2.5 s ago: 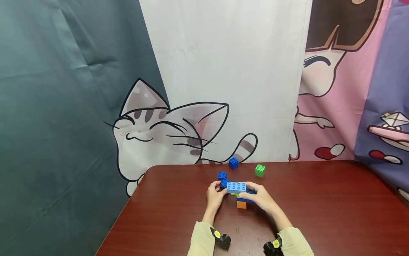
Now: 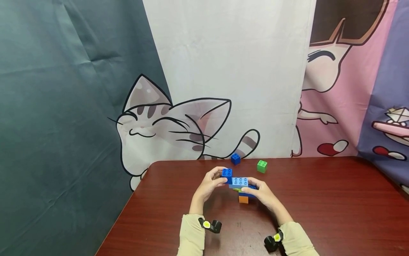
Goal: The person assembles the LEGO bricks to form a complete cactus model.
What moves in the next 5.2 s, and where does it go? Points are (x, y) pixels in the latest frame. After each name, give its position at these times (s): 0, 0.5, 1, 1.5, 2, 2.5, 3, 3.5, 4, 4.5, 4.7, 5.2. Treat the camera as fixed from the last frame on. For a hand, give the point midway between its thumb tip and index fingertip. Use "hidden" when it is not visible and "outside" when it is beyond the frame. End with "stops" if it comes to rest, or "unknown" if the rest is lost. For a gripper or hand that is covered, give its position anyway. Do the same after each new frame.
left hand: (228, 175) (228, 175) (227, 176) (228, 178) (227, 178) (230, 177) (235, 178) stops
right hand: (243, 185) (242, 184) (242, 185) (243, 184) (242, 185) (243, 184) (243, 185) (242, 185) (242, 185) (255, 176) (260, 177) (266, 176)

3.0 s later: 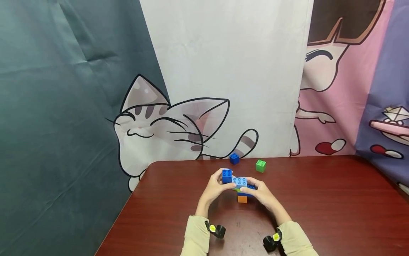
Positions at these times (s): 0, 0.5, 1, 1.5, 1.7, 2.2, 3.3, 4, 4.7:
multicolored LEGO cactus assembly: (242, 190) (241, 190) (241, 190) (242, 189) (242, 189) (242, 189) (238, 190) (227, 194) (226, 193)
dark blue square brick: (227, 176) (227, 176) (227, 176) (227, 176) (227, 176) (227, 176) (223, 176) (212, 179) (211, 178)
left hand: (234, 178) (235, 178) (235, 179) (236, 178) (236, 179) (235, 179) (231, 179) (220, 183) (216, 180)
right hand: (241, 185) (241, 185) (240, 185) (253, 175) (259, 176) (265, 175) (243, 181) (237, 184) (238, 186)

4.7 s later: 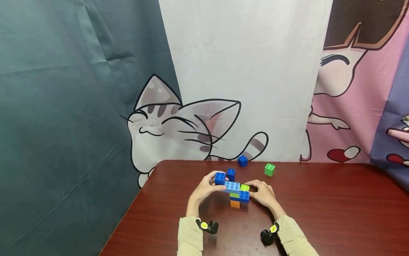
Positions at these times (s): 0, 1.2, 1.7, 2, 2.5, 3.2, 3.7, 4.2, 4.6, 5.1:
multicolored LEGO cactus assembly: (235, 194) (239, 191) (241, 190) stops
dark blue square brick: (220, 178) (224, 177) stops
flat lime green square brick: (245, 188) (261, 185) (260, 185) (260, 185) (256, 187) stops
right hand: (246, 189) (260, 185) (258, 182) (257, 182) (255, 183) (253, 183) stops

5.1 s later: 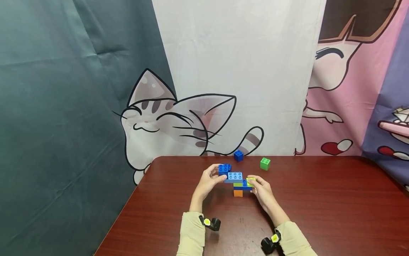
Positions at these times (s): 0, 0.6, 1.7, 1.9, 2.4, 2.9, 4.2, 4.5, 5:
green square brick: (265, 164) (265, 164) (264, 165) (264, 164) (262, 165) (256, 161) (261, 172) (260, 176) (258, 178)
right hand: (247, 179) (255, 176) (267, 160) (267, 162) (264, 162) (258, 156) (259, 168) (257, 172) (256, 174)

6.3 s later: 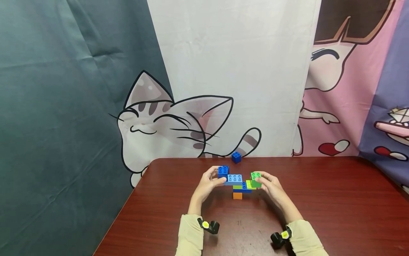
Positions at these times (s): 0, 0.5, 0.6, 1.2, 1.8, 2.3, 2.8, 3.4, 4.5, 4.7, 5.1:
dark blue square brick: (228, 169) (228, 169) (228, 169) (228, 169) (228, 169) (227, 170) (228, 170) (223, 166) (236, 163) (239, 169) (240, 172)
left hand: (225, 174) (224, 174) (224, 174) (223, 175) (217, 167) (221, 172) (221, 172) (218, 168) (233, 162) (237, 167) (238, 171)

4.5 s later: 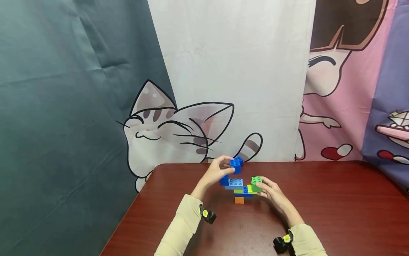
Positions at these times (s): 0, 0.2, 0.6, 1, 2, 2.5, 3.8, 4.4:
dark blue square brick: (236, 166) (239, 172) (240, 175) stops
left hand: (234, 166) (238, 171) (239, 175) (237, 176) stops

